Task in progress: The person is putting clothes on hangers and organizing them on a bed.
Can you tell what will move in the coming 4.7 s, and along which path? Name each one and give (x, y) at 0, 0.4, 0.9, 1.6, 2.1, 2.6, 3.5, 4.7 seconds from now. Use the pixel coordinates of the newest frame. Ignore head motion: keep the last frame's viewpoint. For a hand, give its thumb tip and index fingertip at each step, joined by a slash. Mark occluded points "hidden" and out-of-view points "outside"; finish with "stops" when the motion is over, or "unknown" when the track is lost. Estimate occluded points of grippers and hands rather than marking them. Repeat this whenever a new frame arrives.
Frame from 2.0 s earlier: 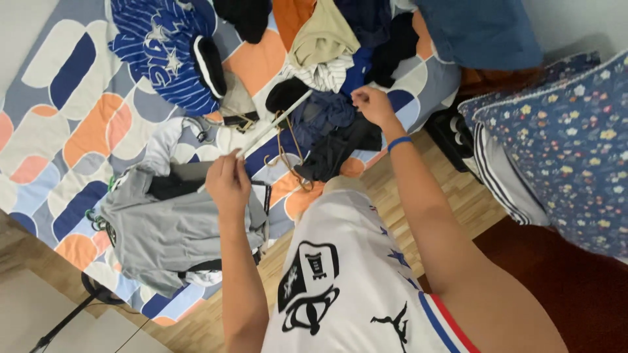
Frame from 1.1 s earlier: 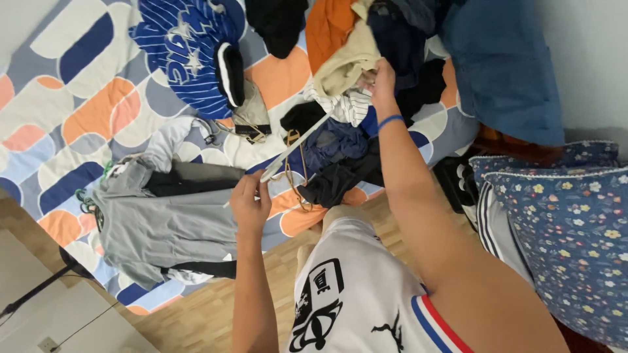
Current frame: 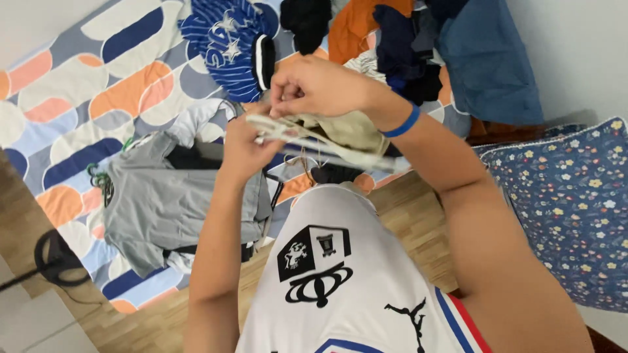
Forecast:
white plastic hanger: (319, 144) (323, 129) (274, 132) (330, 122) (342, 98) (338, 99) (348, 101) (342, 100)
beige t-shirt: (343, 129) (309, 141) (289, 152) (253, 176) (232, 151) (249, 172) (233, 154) (253, 164)
left hand: (289, 133)/(278, 127) (276, 114)/(267, 115) (246, 121)/(242, 109) (220, 149)/(221, 149) (194, 136)/(190, 133) (207, 134)/(204, 130) (188, 122)/(191, 118) (221, 119)/(234, 112)
right hand: (275, 112)/(283, 108) (316, 134)/(291, 108) (322, 143)/(302, 125) (365, 116)/(353, 104) (362, 100)/(363, 90) (366, 91)/(366, 79) (371, 91)/(376, 84) (348, 94)/(347, 85)

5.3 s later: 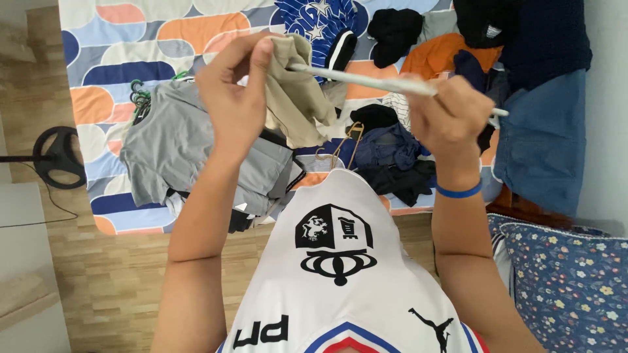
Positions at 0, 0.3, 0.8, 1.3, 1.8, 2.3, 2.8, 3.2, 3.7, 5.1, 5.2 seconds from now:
white plastic hanger: (397, 86) (393, 84) (367, 84) (373, 89) (328, 74) (268, 70) (317, 95) (338, 90) (335, 105) (98, 168) (97, 163)
beige t-shirt: (296, 93) (298, 97) (260, 104) (331, 119) (298, 113) (284, 120) (319, 123) (344, 115) (316, 136) (170, 209) (167, 203)
left hand: (266, 41)/(274, 39) (269, 44)/(274, 39) (353, 84)/(353, 75) (332, 90)/(326, 76) (299, 77)/(295, 63) (234, 75)/(230, 61) (293, 103)/(288, 91) (277, 105)/(258, 93) (240, 150)/(231, 135) (78, 231)/(76, 236) (82, 222)/(82, 226)
right hand: (407, 86)/(414, 83) (407, 90)/(415, 82) (367, 93)/(368, 81) (376, 94)/(374, 87) (362, 115)/(369, 108) (359, 115)/(372, 110) (352, 111)/(353, 92) (393, 99)/(397, 91) (387, 104)/(387, 99) (131, 162)/(146, 152) (130, 157)/(142, 150)

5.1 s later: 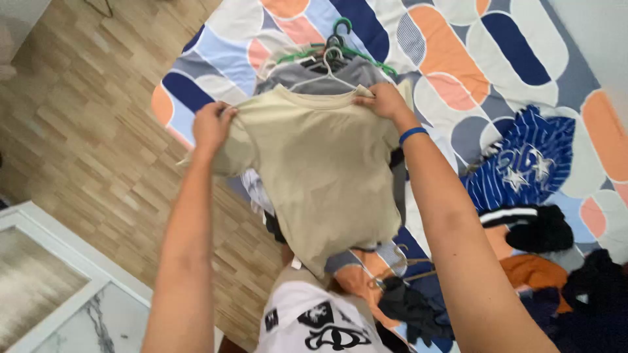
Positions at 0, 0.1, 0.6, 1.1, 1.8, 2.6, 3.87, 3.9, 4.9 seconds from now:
white plastic hanger: (329, 80) (323, 61) (323, 58) (325, 80) stops
beige t-shirt: (324, 172) (321, 154) (318, 150) (321, 171) stops
left hand: (237, 110)/(227, 109) (240, 93)/(233, 93) (248, 91)/(241, 81) (343, 151)/(344, 123) (435, 294)/(460, 283) outside outside outside outside
right hand: (352, 100)/(369, 103) (348, 84)/(361, 86) (353, 82)/(365, 67) (379, 160)/(395, 144) (454, 330)/(468, 328) outside outside outside outside

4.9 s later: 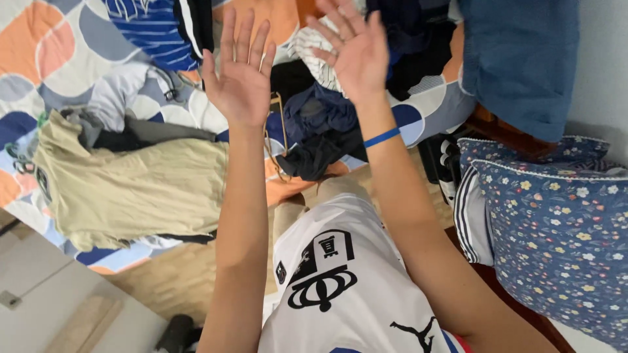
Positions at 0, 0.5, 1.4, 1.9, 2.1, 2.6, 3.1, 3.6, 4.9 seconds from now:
slate navy garment: (319, 112) (319, 101) (320, 59) outside stops
charcoal t-shirt: (322, 153) (322, 153) (322, 153) (322, 153) (322, 153) (348, 145) (289, 105) (227, 100) (280, 122)
left hand: (206, 51)/(232, 13) (217, 77)/(239, 45) (263, 93)/(277, 87) (275, 95)/(286, 92) (282, 94)/(293, 91) (300, 123)/(301, 116) (281, 124)/(269, 99) (156, 141)/(131, 119) (271, 174)/(270, 178)
right hand: (372, 18)/outside (327, 85)/(324, 65) unknown

